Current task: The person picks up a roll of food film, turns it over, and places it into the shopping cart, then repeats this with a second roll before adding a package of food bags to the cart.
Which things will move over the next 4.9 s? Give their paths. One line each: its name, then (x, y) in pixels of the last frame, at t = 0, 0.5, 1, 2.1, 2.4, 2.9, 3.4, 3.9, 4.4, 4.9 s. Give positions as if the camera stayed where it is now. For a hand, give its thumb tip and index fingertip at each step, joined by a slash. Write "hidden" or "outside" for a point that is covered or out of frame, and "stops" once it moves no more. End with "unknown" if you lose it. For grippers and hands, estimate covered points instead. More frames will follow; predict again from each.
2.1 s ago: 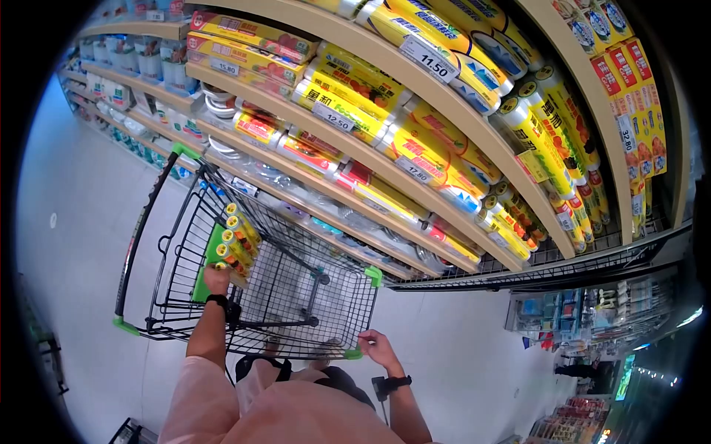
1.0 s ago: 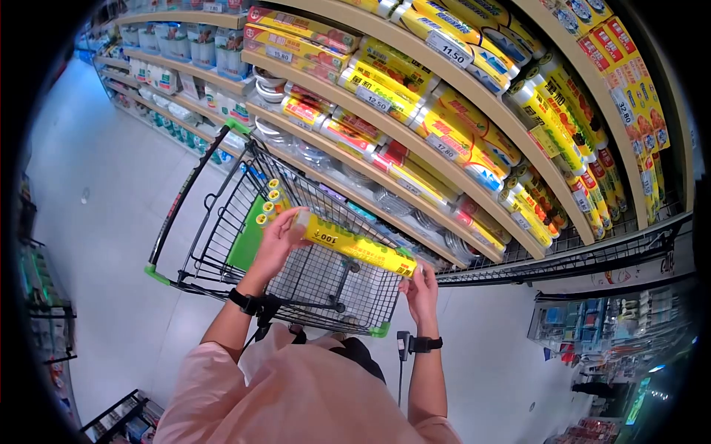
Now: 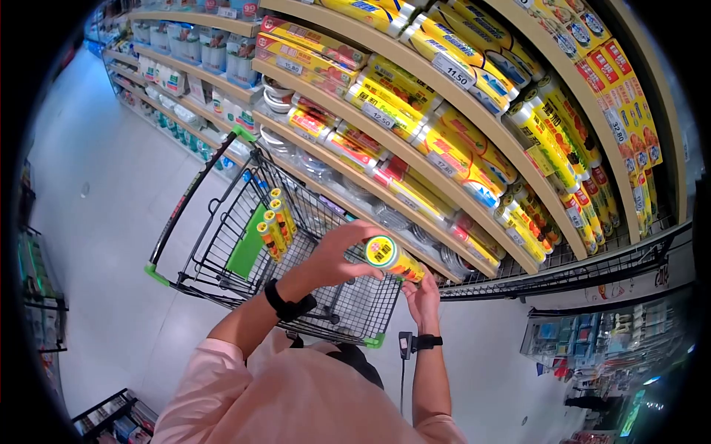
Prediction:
yellow roll of food bags: (397, 261) (416, 268) (417, 267) (450, 297) (471, 315) (499, 300) (523, 244) (537, 221) (540, 214) (542, 213)
left hand: (377, 278)/(383, 232) (408, 282)/(414, 241) (413, 279)/(414, 238) (431, 291)/(427, 266) (460, 314)/(454, 295) (489, 303)/(486, 282) (509, 239)/(510, 225) (525, 216)/(516, 202) (529, 209)/(520, 196) (526, 204)/(521, 191)
right hand: (429, 273)/(419, 264) (429, 274)/(424, 265) (435, 276)/(428, 265) (493, 321)/(489, 312) (506, 334)/(505, 326) (529, 322)/(528, 315) (545, 278)/(546, 271) (554, 249)/(553, 249) (556, 243)/(555, 246) (555, 243)/(558, 244)

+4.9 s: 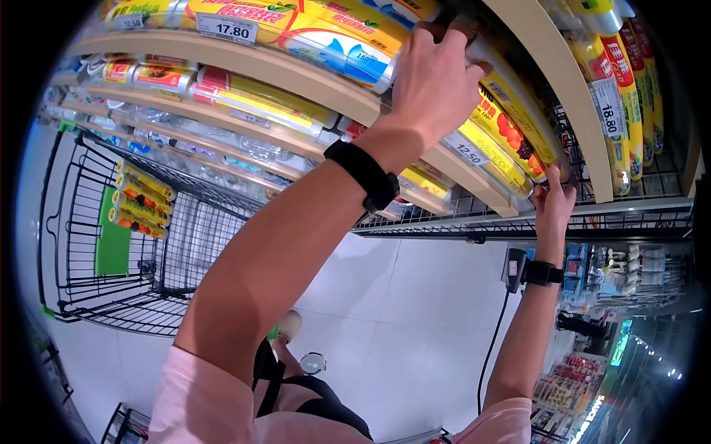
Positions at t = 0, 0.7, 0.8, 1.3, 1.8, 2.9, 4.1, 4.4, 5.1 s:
yellow roll of food film: (138, 225) (138, 225) (138, 225) (138, 225) (138, 225) (135, 222) (141, 250) (219, 265) (303, 231)
left hand: (479, 68)/(460, 36) (467, 77)/(456, 76) (461, 86)/(459, 76) (469, 89)/(471, 66) (266, 339)/(263, 321) (113, 235)/(108, 229) (108, 275)/(91, 249) (176, 359)/(141, 301) (181, 317)/(167, 265)
right hand: (553, 163)/(556, 165) (544, 150)/(541, 155) (544, 152)/(541, 155) (539, 189)/(558, 173) (367, 346)/(365, 338) (219, 339)/(219, 336) (164, 306)/(169, 277) (180, 320)/(176, 305) (432, 318)/(402, 299)

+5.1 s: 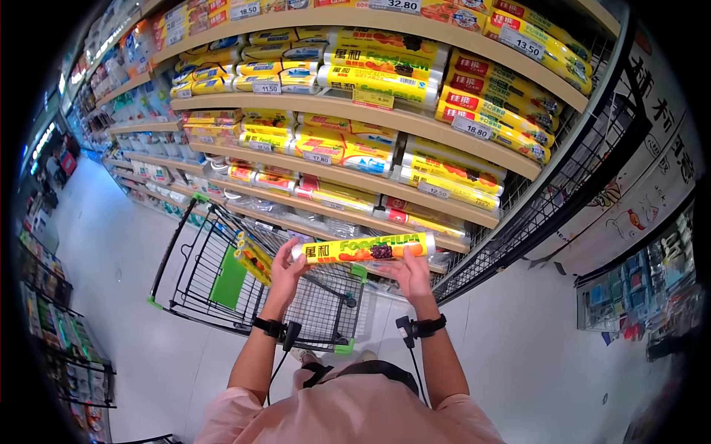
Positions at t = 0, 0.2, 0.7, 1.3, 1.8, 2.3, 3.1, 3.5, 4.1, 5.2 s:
yellow roll of food film: (363, 249) (358, 234) (361, 223) (347, 235) (370, 234) (387, 225) (372, 229) (422, 246) (446, 216) (462, 158)
left hand: (303, 255)/(300, 239) (287, 228)/(288, 216) (328, 226)/(305, 191) (285, 243)/(268, 207) (291, 230)/(307, 234) (354, 254)/(356, 249) (339, 220)/(339, 205) (434, 268)/(431, 234) (392, 205)/(387, 190) (418, 145)/(419, 128)
right hand: (408, 247)/(395, 243) (433, 235)/(424, 227) (428, 230)/(409, 232) (428, 235)/(419, 224) (399, 251)/(406, 223) (372, 264)/(380, 239) (423, 256)/(437, 232) (411, 267)/(420, 247) (490, 228)/(486, 224) (498, 179)/(498, 182)

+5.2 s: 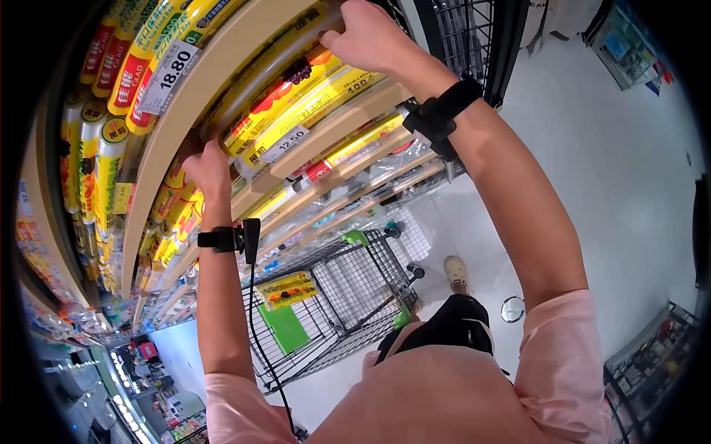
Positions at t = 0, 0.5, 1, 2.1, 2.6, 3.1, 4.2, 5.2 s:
yellow roll of food film: (291, 299) (291, 299) (291, 299) (291, 299) (291, 299) (290, 298) (269, 325) (330, 323)
left hand: (213, 130)/(194, 117) (208, 118)/(200, 108) (210, 122)/(202, 114) (296, 337)/(295, 340) (272, 322)/(271, 320) (278, 302)/(267, 302) (233, 354)/(234, 347) (270, 369)/(260, 349)
right hand: (328, 35)/(342, 33) (324, 35)/(334, 33) (352, 51)/(342, 42) (405, 285)/(403, 282) (383, 327)/(384, 323) (380, 337)/(382, 332) (275, 325)/(282, 311) (382, 344)/(382, 314)

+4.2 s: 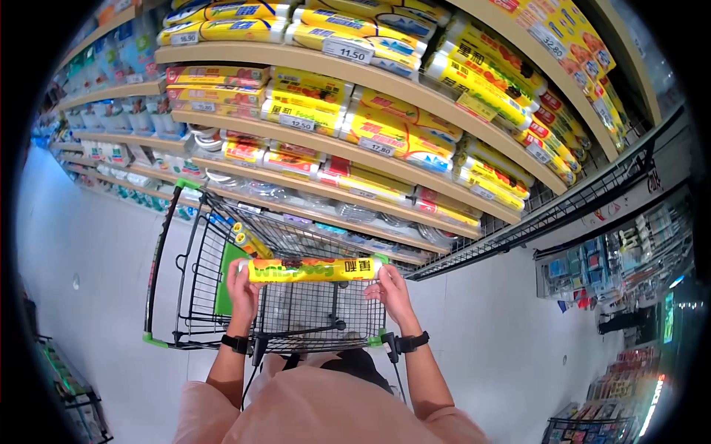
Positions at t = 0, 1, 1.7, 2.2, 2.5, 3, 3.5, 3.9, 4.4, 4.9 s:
yellow roll of food film: (311, 270) (438, 295) (478, 273) (491, 235) (494, 204) (502, 161) (499, 152) (502, 153) (505, 145) (501, 151)
left hand: (242, 267)/(247, 260) (390, 303)/(383, 280) (444, 270)/(436, 267) (462, 240)/(453, 217) (465, 206)/(462, 188) (478, 166)/(476, 147) (478, 162)/(481, 144) (484, 167)/(478, 155) (489, 146)/(477, 132) (472, 181)/(475, 163)
right hand: (381, 270)/(376, 265) (493, 305)/(492, 292) (522, 283)/(519, 272) (530, 253)/(533, 242) (528, 223)/(531, 217) (527, 198)/(539, 187) (530, 186)/(535, 174) (528, 183)/(531, 172) (528, 164)/(527, 167) (524, 178)/(526, 176)

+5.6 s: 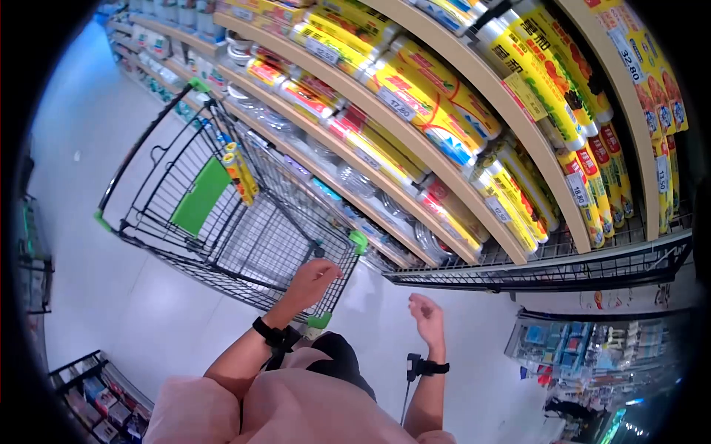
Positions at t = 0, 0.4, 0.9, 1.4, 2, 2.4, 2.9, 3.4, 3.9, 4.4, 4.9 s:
yellow roll of food film: (240, 181) (240, 181) (240, 181) (240, 181) (236, 184) (256, 217) (320, 225) (421, 209) (436, 248) (416, 225) (405, 211)
left hand: (334, 274)/(337, 270) (262, 302)/(264, 296) (222, 241)/(220, 233) (223, 180)/(217, 169) (238, 175)/(227, 167) (232, 186)/(224, 182) (265, 179)/(268, 172) (399, 204)/(394, 143) (455, 317)/(516, 259) (411, 272)/(418, 198) (316, 188)/(331, 208)
right hand: (411, 304)/(413, 296) (370, 330)/(370, 321) (353, 326)/(355, 319) (318, 304)/(321, 301) (306, 293)/(311, 290) (305, 273)/(311, 267) (382, 260)/(378, 251) (485, 257)/(480, 245) (470, 242)/(462, 224) (473, 250)/(472, 232) (460, 256)/(494, 221)

